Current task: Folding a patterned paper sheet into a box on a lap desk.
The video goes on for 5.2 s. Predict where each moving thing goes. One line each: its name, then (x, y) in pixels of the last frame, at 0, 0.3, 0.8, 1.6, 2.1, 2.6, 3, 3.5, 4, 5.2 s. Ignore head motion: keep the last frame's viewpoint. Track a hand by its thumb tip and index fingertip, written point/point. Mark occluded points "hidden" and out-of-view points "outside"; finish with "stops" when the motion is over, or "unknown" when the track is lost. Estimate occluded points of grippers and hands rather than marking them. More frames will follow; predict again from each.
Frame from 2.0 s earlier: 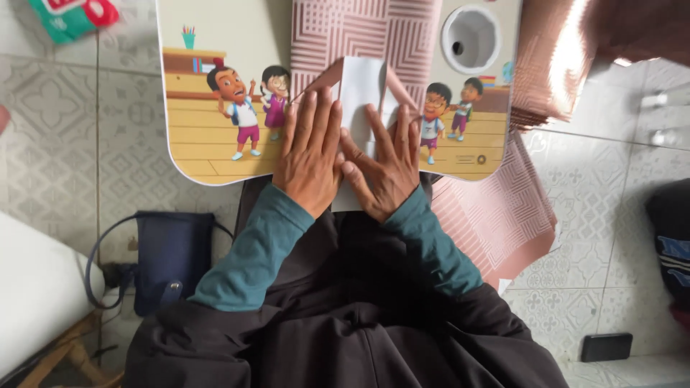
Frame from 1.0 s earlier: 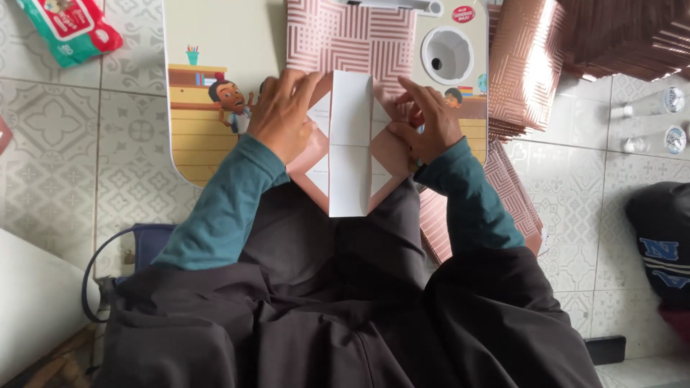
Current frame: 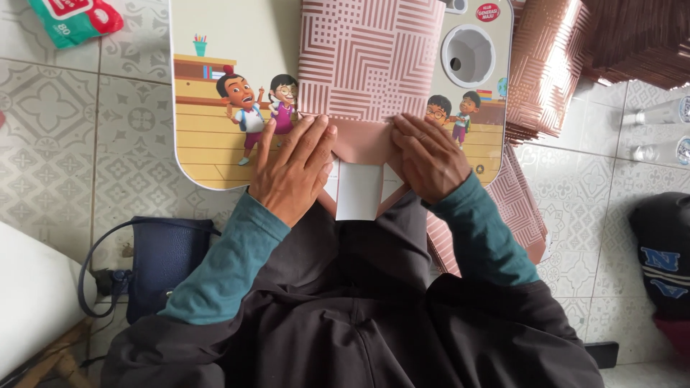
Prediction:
left hand: (327, 158)/(333, 128) (335, 156)/(327, 135) (336, 163)/(335, 126) (315, 175)/(339, 157) (350, 161)/(330, 151) (350, 150)/(358, 137) (342, 146)/(357, 139) (345, 149)/(363, 139) (347, 149)/(356, 135) (340, 161)/(346, 139)
right hand: (405, 148)/(387, 130) (328, 146)/(318, 105) (420, 144)/(432, 106) (394, 184)/(406, 166) (401, 167)/(408, 165) (368, 176)/(364, 164) (326, 189)/(313, 174) (404, 185)/(399, 173) (364, 174)/(379, 128) (351, 180)/(359, 134)

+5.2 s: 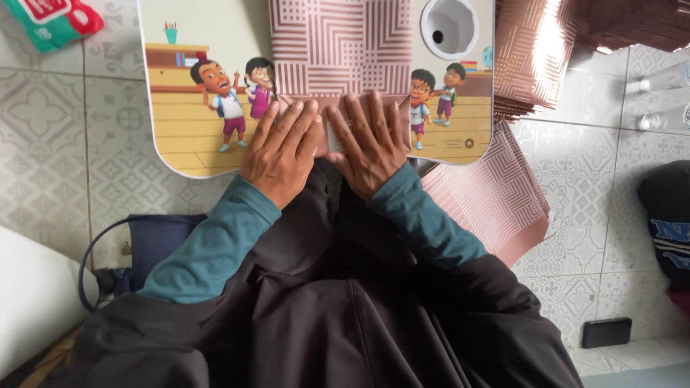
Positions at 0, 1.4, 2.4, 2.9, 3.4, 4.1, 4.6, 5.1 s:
rose-gold patterned paper bag: (341, 63) (346, 61) (340, 53) (341, 71) (339, 46) (328, 34) (613, 51) (522, 31)
left hand: (317, 139)/(321, 117) (330, 139)/(336, 105) (379, 147)/(382, 111) (357, 145)/(359, 119) (268, 167)/(258, 145) (259, 142)/(256, 119) (566, 104)/(592, 50) (493, 92)/(501, 60)
right hand: (329, 158)/(333, 110) (398, 178)/(407, 138) (391, 113)/(402, 76) (443, 129)/(456, 70) (344, 138)/(339, 118) (396, 120)/(393, 116) (652, 98)/(682, 79) (548, 76)/(568, 58)

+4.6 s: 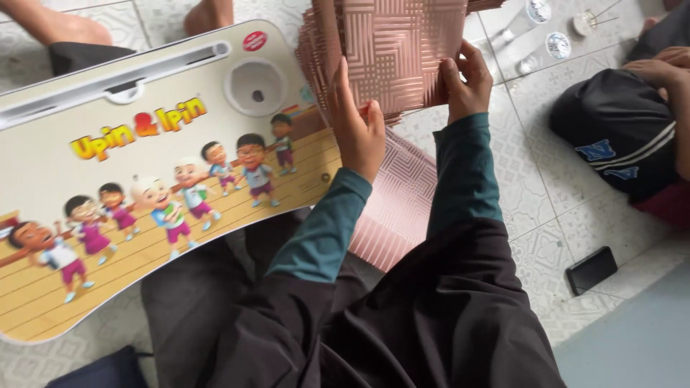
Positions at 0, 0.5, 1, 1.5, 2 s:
rose-gold patterned paper bag: (397, 41) (354, 48) (357, 52) (370, 50) (370, 50)
left hand: (368, 104)/(342, 61) (353, 107)/(340, 81) (355, 105)/(341, 81) (381, 158)/(377, 135) (372, 193)/(365, 179)
right hand: (445, 63)/(456, 38) (394, 72)/(400, 51) (391, 76)/(400, 58) (451, 149)/(474, 135) (452, 220)/(475, 219)

